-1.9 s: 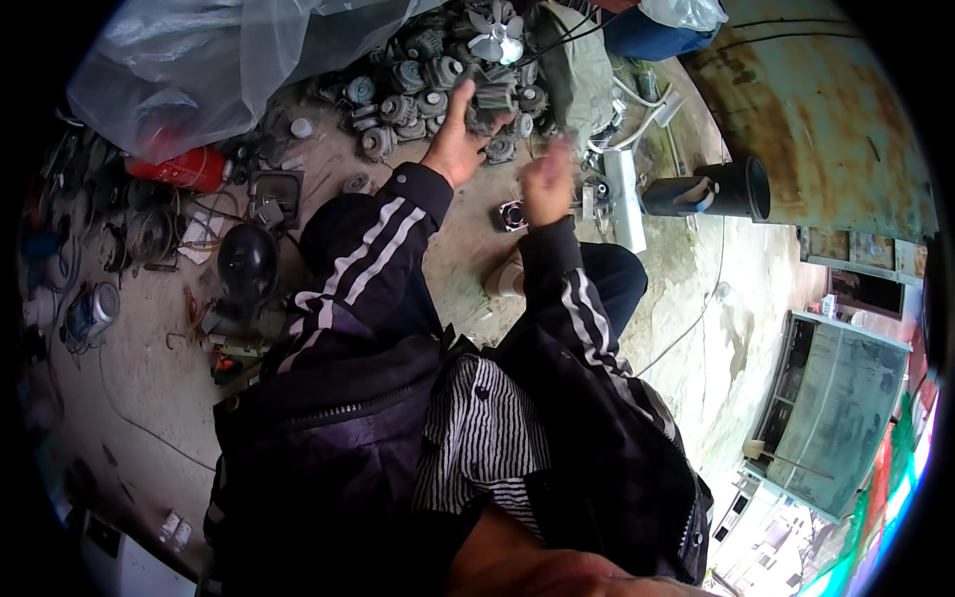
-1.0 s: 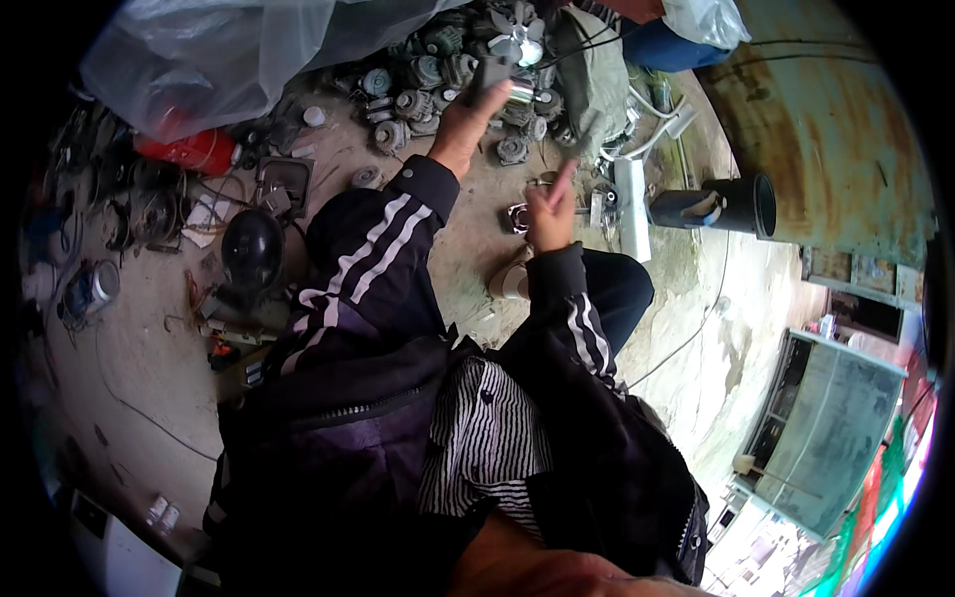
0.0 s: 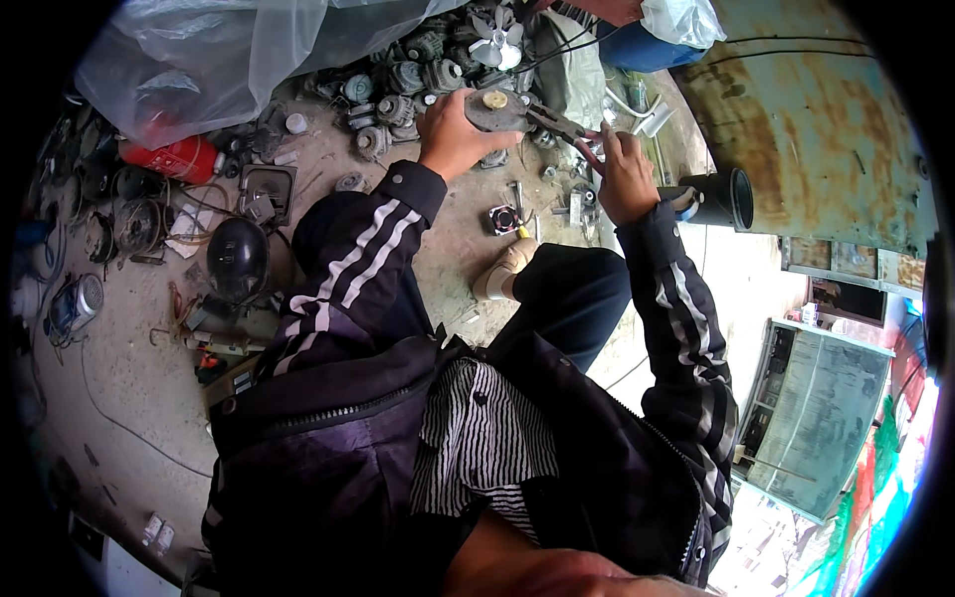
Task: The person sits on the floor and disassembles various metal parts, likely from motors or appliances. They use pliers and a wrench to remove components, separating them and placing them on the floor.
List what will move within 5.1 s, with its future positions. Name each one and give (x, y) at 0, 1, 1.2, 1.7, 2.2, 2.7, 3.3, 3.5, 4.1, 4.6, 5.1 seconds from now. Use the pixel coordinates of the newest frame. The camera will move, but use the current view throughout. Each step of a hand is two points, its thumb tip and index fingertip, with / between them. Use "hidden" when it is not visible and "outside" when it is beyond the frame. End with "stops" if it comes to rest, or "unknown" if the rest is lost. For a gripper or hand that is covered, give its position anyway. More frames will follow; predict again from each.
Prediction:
red-handled pliers: (571, 134) (540, 141) (531, 144) (549, 145) (571, 150) (558, 145) (538, 114) (546, 112) (566, 174) (450, 272) (438, 250)
gray finned motor end cover: (495, 113) (493, 148) (491, 147) (491, 141) (500, 131) (479, 124) (463, 124) (461, 138) (473, 120) (451, 102) (463, 93)
shiny cylindrical rotor with shaft: hidden (490, 178) (487, 179) (494, 168) (495, 156) (484, 149) (463, 141) (467, 153) (457, 141) (435, 123) (438, 116)
small cream plastic hub: (495, 100) hidden hidden hidden hidden hidden (511, 68) (516, 72) (555, 119) hidden hidden
left hand: (514, 138)/(472, 91) (508, 166)/(477, 144) (502, 166)/(475, 151) (507, 153)/(487, 142) (515, 127)/(505, 121) (502, 116)/(488, 112) (427, 118)/(467, 125) (455, 117)/(478, 128) (454, 98)/(478, 108) (433, 81)/(457, 110) (430, 66)/(462, 88)
right hand: (608, 157)/(606, 125) (556, 146)/(568, 99) (542, 156)/(568, 130) (569, 146)/(581, 133) (586, 163)/(605, 150) (567, 155)/(588, 147) (524, 131)/(549, 138) (538, 127)/(556, 135) (538, 200)/(531, 193) (438, 271)/(433, 277) (429, 280)/(435, 283)

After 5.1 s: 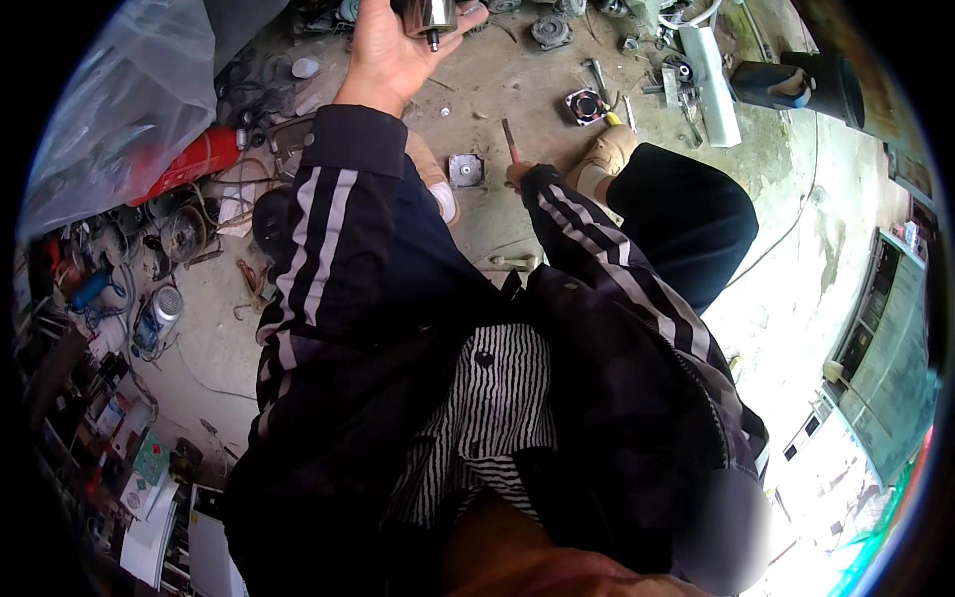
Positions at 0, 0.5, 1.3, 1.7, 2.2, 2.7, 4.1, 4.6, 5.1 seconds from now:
red-handled pliers: (513, 151) (515, 189) (515, 189) (515, 189) (515, 189) (515, 189) (600, 3) outside (634, 18)
shiny cylindrical rotor with shaft: (430, 16) outside (585, 13) (577, 3) (546, 0) hidden hidden hidden hidden
left hand: outside outside (605, 18)/outside outside outside outside (569, 20)/outside (577, 16)/outside (576, 15)/outside
right hand: (510, 185)/(518, 187) (522, 76)/(527, 75) (558, 20)/outside (534, 11)/outside (531, 8)/outside (537, 147)/(552, 152) (600, 59)/outside (681, 20)/outside (629, 60)/outside

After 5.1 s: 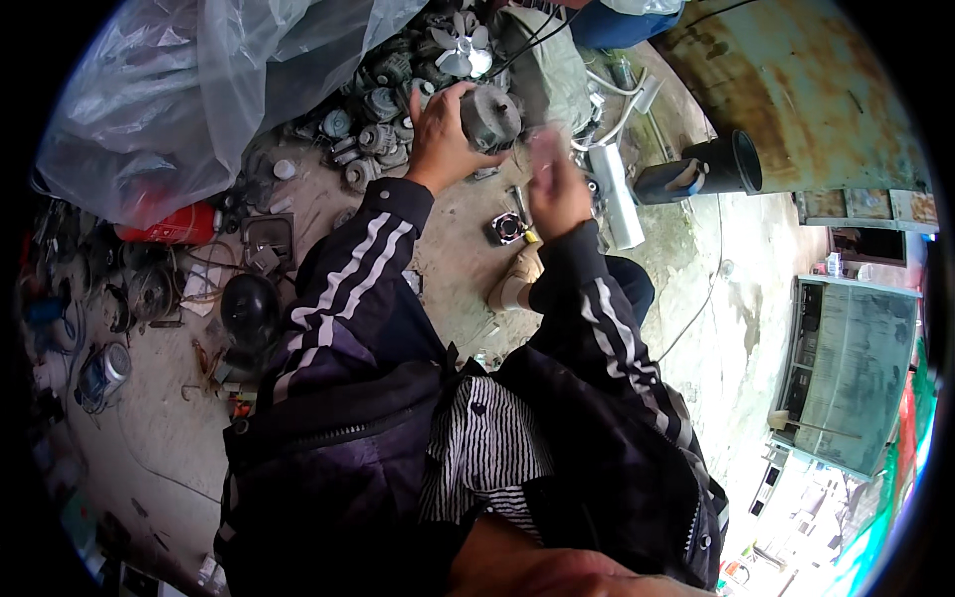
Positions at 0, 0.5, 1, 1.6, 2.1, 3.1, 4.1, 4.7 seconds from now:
red-handled pliers: (543, 149) (587, 141) (654, 147) (574, 148) (660, 153) (637, 152) (469, 212) (463, 206)
gray finned motor end cover: (489, 118) (484, 115) (481, 109) (483, 111) (485, 110) (472, 107) (448, 102) (463, 94)
left hand: (506, 149)/(471, 82) (498, 152)/(464, 87) (500, 143)/(460, 78) (502, 142)/(461, 77) (505, 143)/(462, 78) (492, 143)/(452, 79) (424, 78)/(460, 99) (429, 78)/(477, 102)
right hand: (541, 180)/(564, 131) (570, 154)/(585, 125) (589, 148)/(608, 139) (563, 165)/(582, 144) (599, 154)/(627, 149) (580, 155)/(603, 153) (464, 256)/(473, 199) (468, 253)/(465, 192)

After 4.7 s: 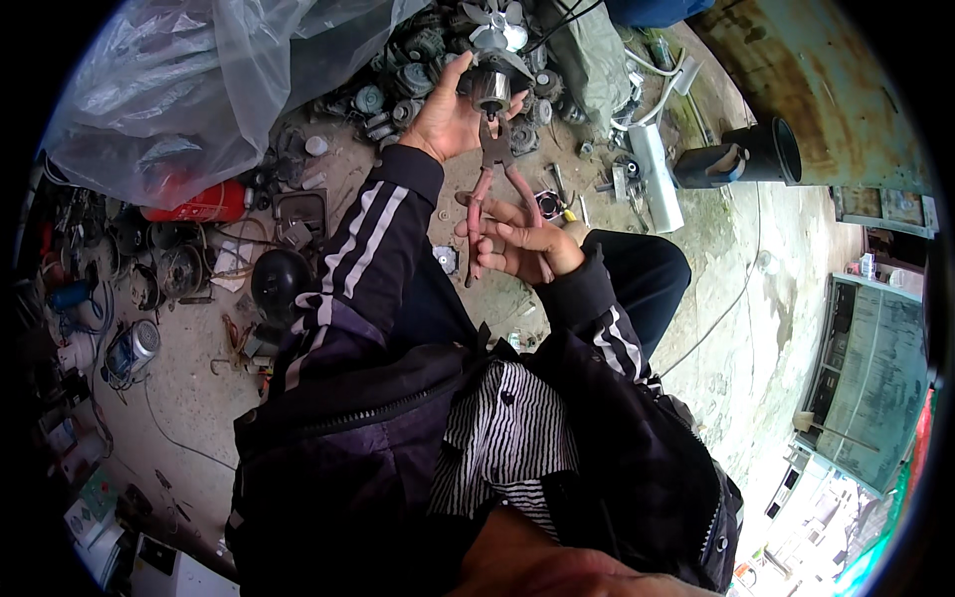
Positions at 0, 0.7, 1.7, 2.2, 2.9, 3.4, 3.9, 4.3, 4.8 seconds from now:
red-handled pliers: (500, 182) (491, 179) (504, 174) (499, 169) (507, 181) (521, 184) (516, 188) (540, 191) (537, 189)
gray finned motor end cover: (498, 69) hidden (500, 67) (492, 63) (488, 78) (491, 84) (489, 92) (538, 105) (529, 104)
shiny cylindrical rotor with shaft: (492, 91) hidden (499, 96) (487, 91) (492, 106) (500, 114) (499, 119) (538, 123) (526, 120)
right hand: (504, 231)/(501, 168) (497, 221)/(497, 160) (486, 221)/(483, 197) (499, 208)/(486, 185) (500, 214)/(504, 185) (500, 227)/(504, 196) (507, 222)/(524, 192) (542, 219)/(535, 185) (557, 224)/(511, 210)

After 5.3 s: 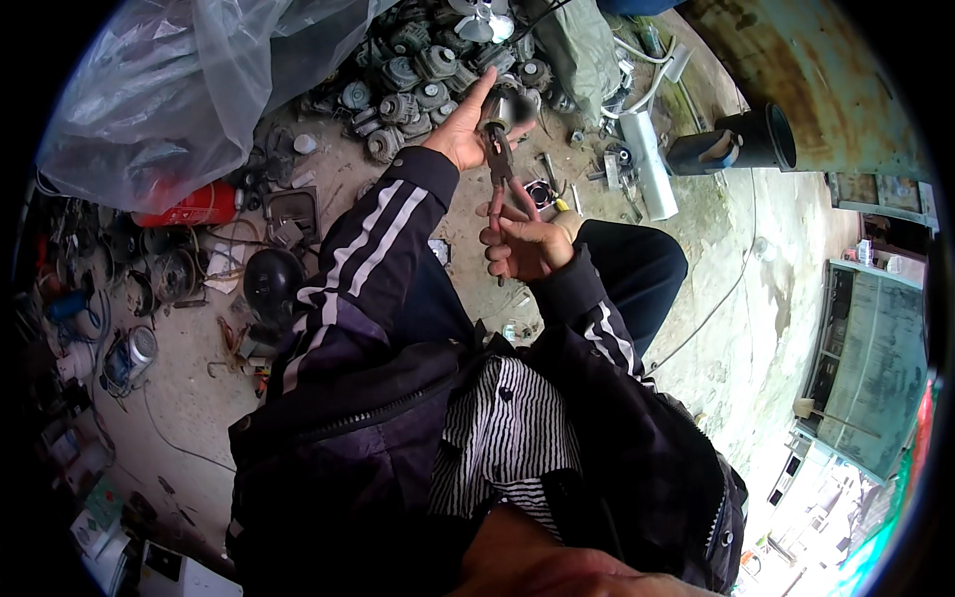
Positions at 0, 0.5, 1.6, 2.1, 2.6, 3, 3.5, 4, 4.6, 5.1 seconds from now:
red-handled pliers: (503, 185) (503, 176) (488, 157) (495, 158) (502, 159) (495, 162) (608, 117) (639, 100) (630, 91) (520, 109)
gray finned motor end cover: (510, 101) (509, 101) (472, 79) (479, 79) (478, 80) (481, 76) (469, 71) (485, 73) stops
shiny cylindrical rotor with shaft: (500, 115) (494, 110) (479, 94) (482, 96) (482, 97) (486, 95) hidden hidden hidden hidden
left hand: (492, 68)/(515, 96) (491, 65)/(519, 91) (483, 58)/(485, 66) (484, 59)/(488, 66) (479, 62)/(480, 68) (489, 61)/(499, 67) (504, 105)/(446, 43) (511, 111)/(458, 43) (511, 109)/(464, 51) (508, 107)/(467, 52)
right hand: (507, 223)/(502, 179) (502, 220)/(505, 175) (485, 198)/(476, 169) (490, 207)/(489, 175) (490, 206)/(495, 174) (484, 213)/(484, 169) (576, 154)/(604, 114) (575, 131)/(591, 111) (581, 114)/(606, 106) (534, 130)/(564, 114)

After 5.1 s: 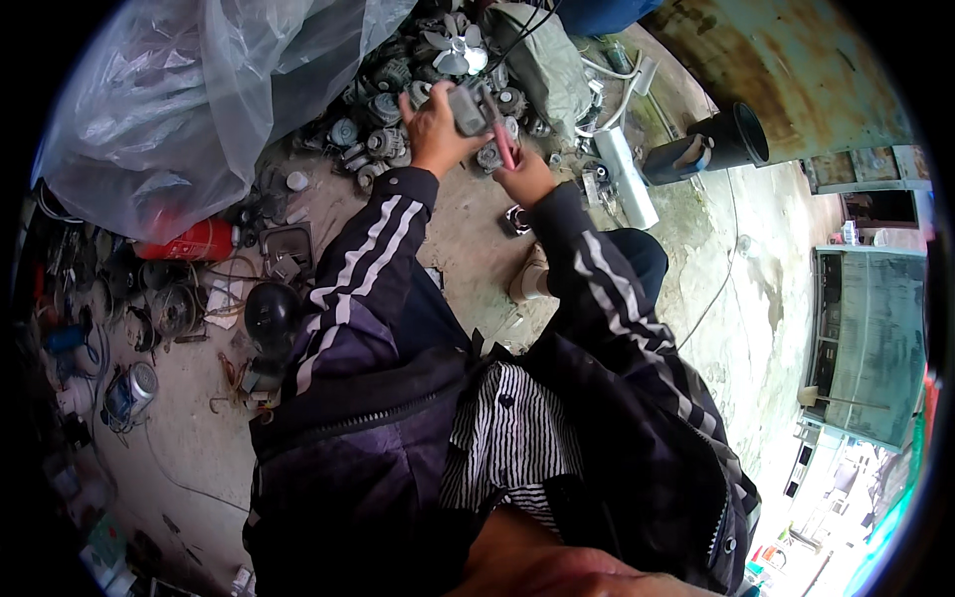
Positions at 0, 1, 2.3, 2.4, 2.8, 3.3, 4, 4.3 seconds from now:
red-handled pliers: (500, 134) (593, 119) (504, 134) (598, 99) (596, 107) (598, 144) (612, 133) (626, 155)
gray finned motor end cover: (467, 109) (461, 108) (456, 103) (459, 101) (465, 93) (450, 103) (423, 199) (429, 268)
left hand: (490, 134)/(449, 84) (486, 127)/(446, 78) (478, 121)/(443, 75) (475, 121)/(437, 75) (487, 116)/(448, 69) (476, 112)/(437, 84) (434, 226)/(407, 181) (425, 284)/(426, 238)
right hand: (514, 152)/(541, 135) (524, 136)/(548, 129) (493, 159)/(515, 143) (542, 119)/(566, 116) (541, 126)/(565, 123) (550, 164)/(566, 162) (592, 138)/(607, 139) (628, 137)/(623, 150)

